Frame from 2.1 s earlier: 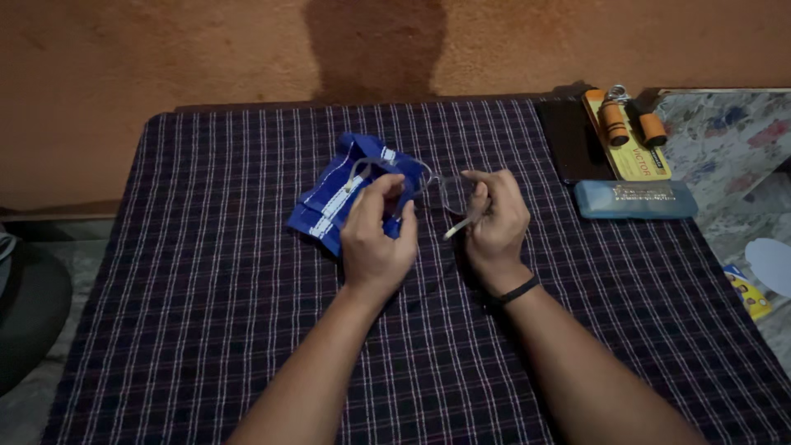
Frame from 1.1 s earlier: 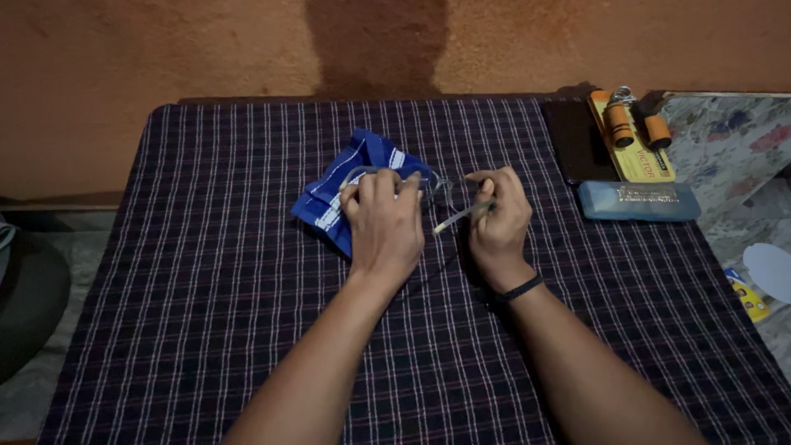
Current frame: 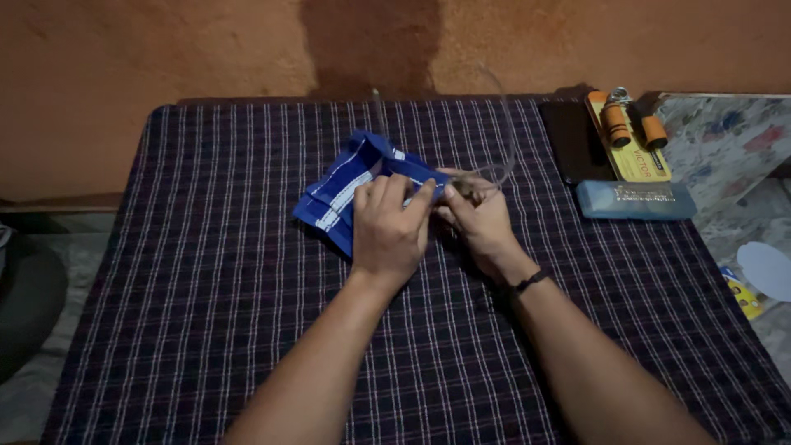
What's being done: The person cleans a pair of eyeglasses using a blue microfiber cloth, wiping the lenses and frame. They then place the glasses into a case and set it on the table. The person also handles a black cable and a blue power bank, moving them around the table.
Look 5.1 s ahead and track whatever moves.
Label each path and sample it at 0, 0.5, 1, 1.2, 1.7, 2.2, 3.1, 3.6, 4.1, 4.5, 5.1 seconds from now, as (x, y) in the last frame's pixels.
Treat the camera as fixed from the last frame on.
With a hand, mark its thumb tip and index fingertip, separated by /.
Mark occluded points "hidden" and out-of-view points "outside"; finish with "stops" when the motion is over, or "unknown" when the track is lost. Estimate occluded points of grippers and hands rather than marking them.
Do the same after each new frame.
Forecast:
clear-framed eyeglasses: (452, 183) (456, 185) (464, 182) (464, 182) (461, 180) (460, 184) (453, 195) (455, 192) (441, 214) (443, 210) (436, 219)
left hand: (428, 205)/(432, 180) (443, 208)/(437, 181) (465, 226)/(440, 184) (466, 229)/(436, 194) (470, 234)/(442, 187) (472, 229)/(420, 188) (394, 200)/(399, 188) (390, 200)/(420, 186) (408, 206)/(416, 193) (405, 193)/(402, 188) (408, 191)/(415, 190)
right hand: (446, 189)/(439, 173) (451, 186)/(447, 179) (459, 180)/(460, 175) (461, 182)/(466, 176) (458, 180)/(462, 176) (461, 181)/(463, 178) (451, 193)/(454, 187) (451, 191)/(446, 187) (444, 198)/(442, 172) (469, 181)/(448, 187) (437, 209)/(433, 222)

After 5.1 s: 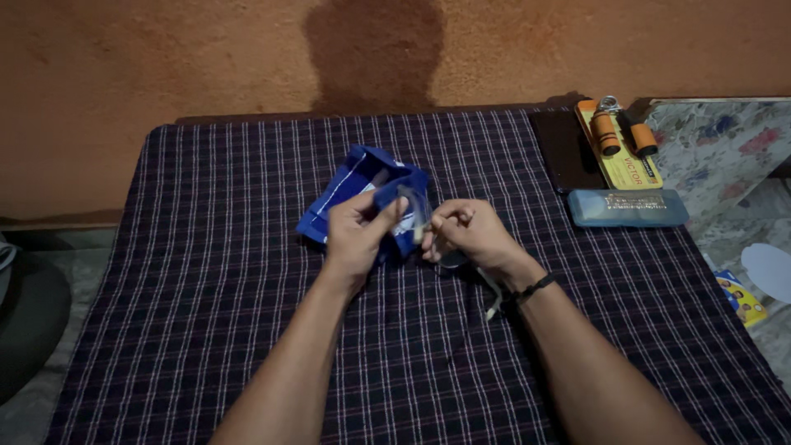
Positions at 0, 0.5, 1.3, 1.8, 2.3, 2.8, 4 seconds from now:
clear-framed eyeglasses: (430, 227) (433, 220) (432, 219) (431, 222) (431, 221) (431, 223) (427, 211)
left hand: (402, 201)/(409, 200) (402, 209)/(418, 213) (403, 207)/(416, 218) (403, 205)/(410, 203) (402, 204)/(407, 208) (404, 206)/(414, 217) (390, 211)/(389, 202)
right hand: (431, 218)/(427, 230) (434, 211)/(430, 223) (433, 206)/(428, 223) (434, 209)/(429, 221) (430, 208)/(427, 226) (431, 209)/(428, 224) (434, 202)/(430, 207)

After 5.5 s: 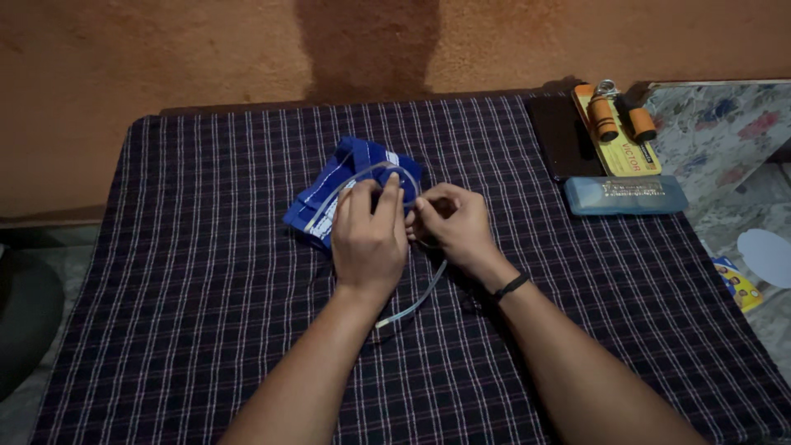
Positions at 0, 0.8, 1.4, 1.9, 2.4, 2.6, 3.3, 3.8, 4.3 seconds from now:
clear-framed eyeglasses: (414, 206) (444, 188) (446, 180) (443, 178) (444, 171) (441, 171) (456, 183) (460, 178) (465, 186)
blue cloth with white stripes: (346, 188) (361, 200) (363, 201) (364, 201) (361, 199) (358, 198) (344, 189) (355, 196) (353, 199)
left hand: (400, 196)/(393, 176) (437, 241)/(450, 218) (435, 244)/(461, 209) (426, 241)/(454, 209) (431, 233)/(452, 202) (411, 232)/(439, 187) (388, 206)/(395, 182) (415, 226)/(445, 193) (415, 225)/(432, 195)
right hand: (417, 201)/(412, 205) (463, 169)/(446, 181) (459, 175)/(440, 175) (456, 177)/(438, 176) (461, 172)/(439, 171) (452, 170)/(437, 167) (457, 174)/(440, 177) (448, 178)/(426, 167) (447, 180)/(429, 160)

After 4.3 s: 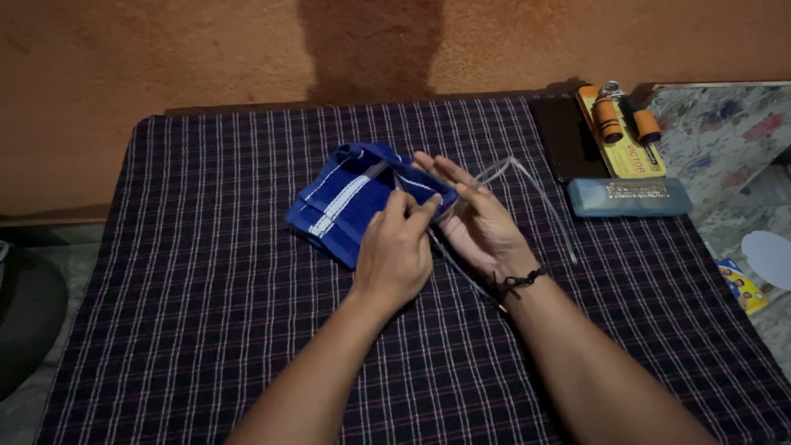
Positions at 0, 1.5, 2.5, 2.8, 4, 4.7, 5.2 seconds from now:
clear-framed eyeglasses: (472, 188) (486, 186) (489, 181) (503, 178) (479, 131) (491, 152) (528, 154)
blue cloth with white stripes: (360, 199) (357, 195) (359, 202) (364, 203) (349, 195) stops
left hand: (421, 226)/(439, 197) (419, 229)/(418, 197) (444, 209)/(438, 197) (461, 239)/(448, 232) (402, 186)/(403, 196) (383, 181)/(391, 183) (396, 186)/(393, 177)
right hand: (454, 181)/(436, 161) (477, 169)/(457, 148) (497, 161)/(446, 160) (515, 162)/(473, 150) (437, 206)/(445, 192) (484, 179)/(490, 178) (501, 170)/(508, 183)

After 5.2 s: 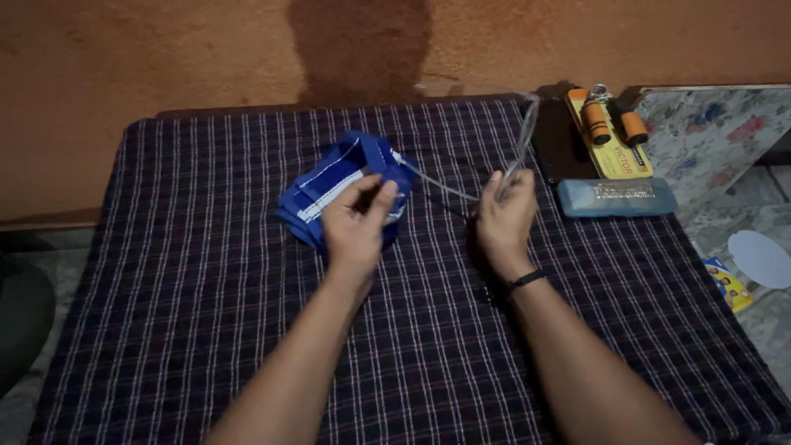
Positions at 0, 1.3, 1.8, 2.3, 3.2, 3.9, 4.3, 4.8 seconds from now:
clear-framed eyeglasses: (519, 155) (503, 146) (504, 148) (466, 208) (445, 188) (465, 221) (465, 223) (463, 215)
left hand: (388, 185)/(387, 177) (376, 196)/(381, 174) (463, 219)/(426, 189) (406, 199)/(407, 192) (395, 196)/(384, 158) (415, 233)/(444, 209) (431, 223)/(434, 213) (418, 215)/(411, 194)
right hand: (493, 170)/(500, 183) (473, 178)/(477, 181) (473, 178)/(464, 179) (457, 199)/(476, 165) (508, 207)/(525, 179) (552, 192)/(509, 191) (500, 206)/(496, 205) (509, 204)/(508, 199)

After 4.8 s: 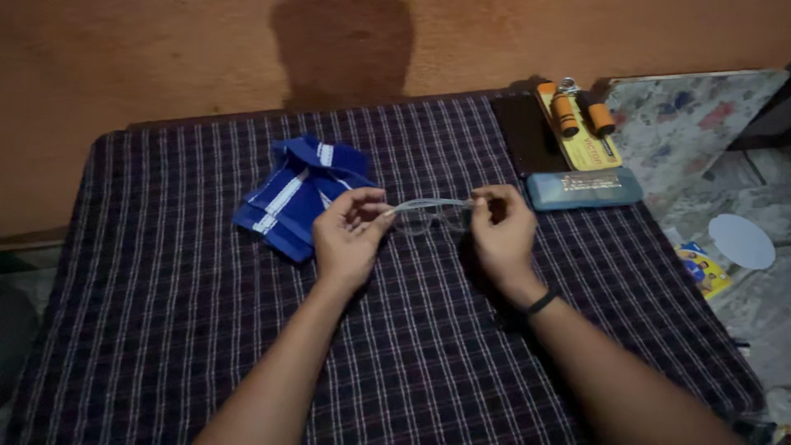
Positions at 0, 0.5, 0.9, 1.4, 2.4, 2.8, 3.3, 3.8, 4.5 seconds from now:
clear-framed eyeglasses: (433, 213) (433, 214) (428, 211) (449, 218) (591, 223) (594, 221) (598, 224) stops
left hand: (389, 216)/(381, 195) (391, 213)/(389, 206) (391, 211)/(390, 202) (411, 220)/(411, 208) (548, 226)/(552, 224) (556, 222)/(553, 217) (562, 232)/(525, 192) (564, 242)/(539, 201) (576, 246)/(552, 214)
right hand: (477, 199)/(476, 194) (538, 199)/(566, 181) (596, 242)/(634, 215) (618, 257)/(644, 222) (673, 244)/(674, 216) (669, 249)/(675, 215) (670, 252)/(685, 215) (667, 250)/(679, 218) (667, 251)/(680, 220)

